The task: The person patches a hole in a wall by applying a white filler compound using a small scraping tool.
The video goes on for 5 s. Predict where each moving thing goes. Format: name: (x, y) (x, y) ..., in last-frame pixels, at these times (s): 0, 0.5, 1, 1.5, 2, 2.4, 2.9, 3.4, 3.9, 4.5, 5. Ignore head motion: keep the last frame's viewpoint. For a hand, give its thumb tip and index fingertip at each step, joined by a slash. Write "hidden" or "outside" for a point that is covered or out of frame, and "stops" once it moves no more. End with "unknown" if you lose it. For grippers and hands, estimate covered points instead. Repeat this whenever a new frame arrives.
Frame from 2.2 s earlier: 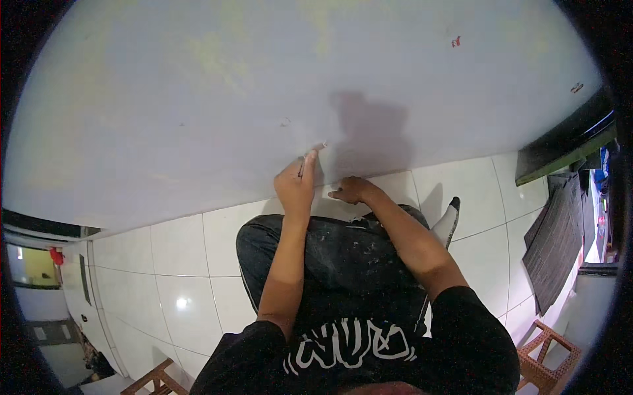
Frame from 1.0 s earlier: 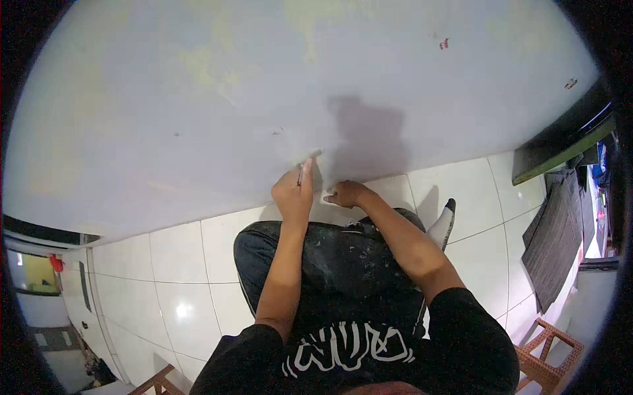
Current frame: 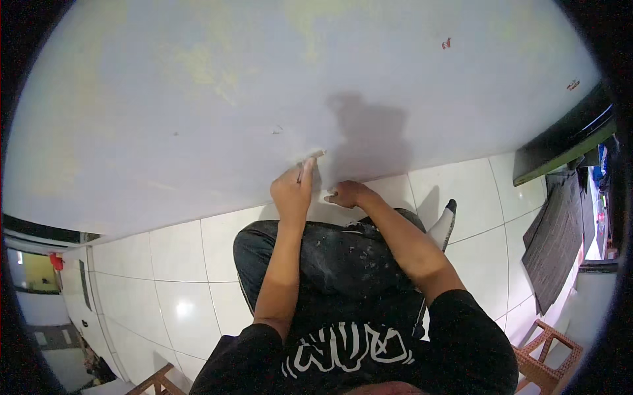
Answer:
small metal scraper: (308, 162) (299, 157) (305, 161) (304, 166) (303, 171) (307, 173) (311, 177) (325, 189) (326, 186) (340, 162) (345, 155)
left hand: (309, 161)/(299, 180) (303, 158)/(295, 179) (307, 162)/(297, 180) (309, 164)/(298, 183) (309, 166)/(299, 183) (308, 169)/(299, 182) (305, 176)/(314, 187) (319, 185)/(321, 196) (321, 181)/(322, 199) (330, 194)/(323, 195) (332, 198)/(324, 200)
right hand: (324, 198)/(341, 197) (324, 201)/(340, 201) (323, 199)/(337, 201) (321, 196)/(339, 198) (322, 200)/(340, 202) (328, 200)/(344, 198) (327, 200)/(333, 201) (344, 179)/(340, 175) (329, 185)/(323, 187) (333, 166)/(339, 158) (339, 157)/(349, 155)

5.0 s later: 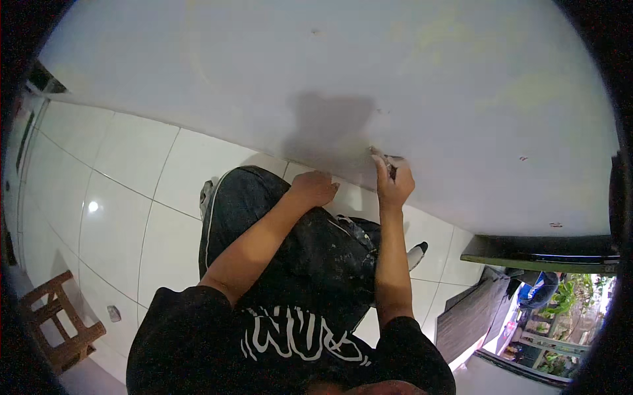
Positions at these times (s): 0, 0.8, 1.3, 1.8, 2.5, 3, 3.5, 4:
small metal scraper: (384, 160) (384, 161) (384, 162) (382, 162) (380, 163) (373, 164) (366, 163) (366, 164)
left hand: (338, 185)/(324, 181) (340, 194)/(324, 190) (341, 196)/(327, 191) stops
right hand: (378, 158)/(387, 162) (379, 157)/(384, 163) (378, 158)/(384, 164) (374, 159)/(382, 164) (371, 158)/(378, 165) (368, 159)/(375, 165) (365, 160)/(372, 165) (362, 162)/(370, 170)

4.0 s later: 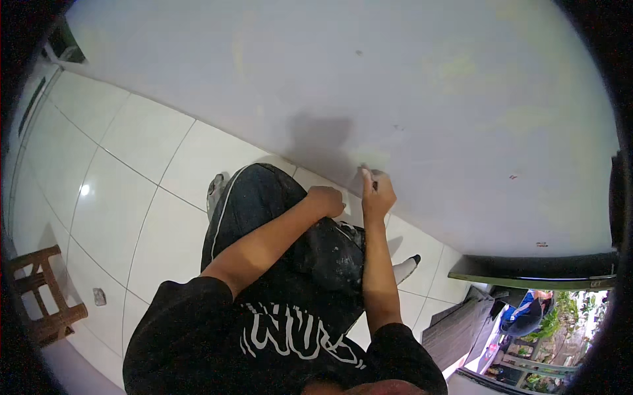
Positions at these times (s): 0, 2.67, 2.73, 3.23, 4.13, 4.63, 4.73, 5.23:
right hand: (368, 173)/(374, 181) (368, 169)/(377, 175) (373, 169)/(382, 176) (373, 171)/(381, 179) (374, 169)/(380, 174) (372, 169)/(378, 173) (370, 167)/(375, 173) (364, 167)/(368, 170)

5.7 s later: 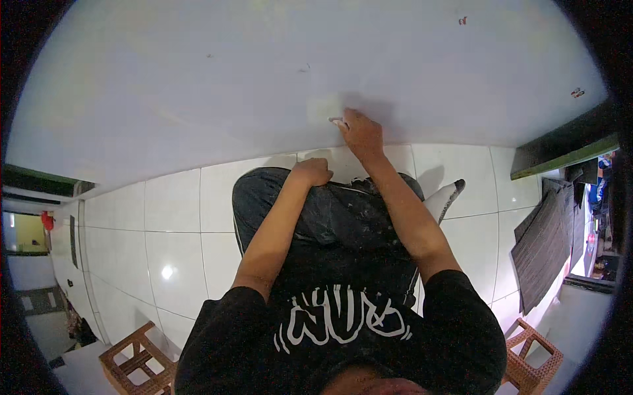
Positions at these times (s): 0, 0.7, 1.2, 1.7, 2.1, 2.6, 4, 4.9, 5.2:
small metal scraper: (341, 121) (347, 98) (348, 110) (351, 105) (352, 105) (348, 106) (347, 103) (341, 103) (338, 105)
left hand: (332, 174)/(323, 170) (330, 172)/(326, 169) (345, 175)/(338, 173) (345, 177)/(342, 174) stops
right hand: (336, 119)/(349, 121) (336, 97)/(352, 95) (340, 112)/(350, 111) (346, 105)/(354, 108) (349, 105)/(357, 107) (344, 105)/(351, 107) (340, 101)/(348, 104) (336, 102)/(342, 106) (333, 105)/(340, 109)

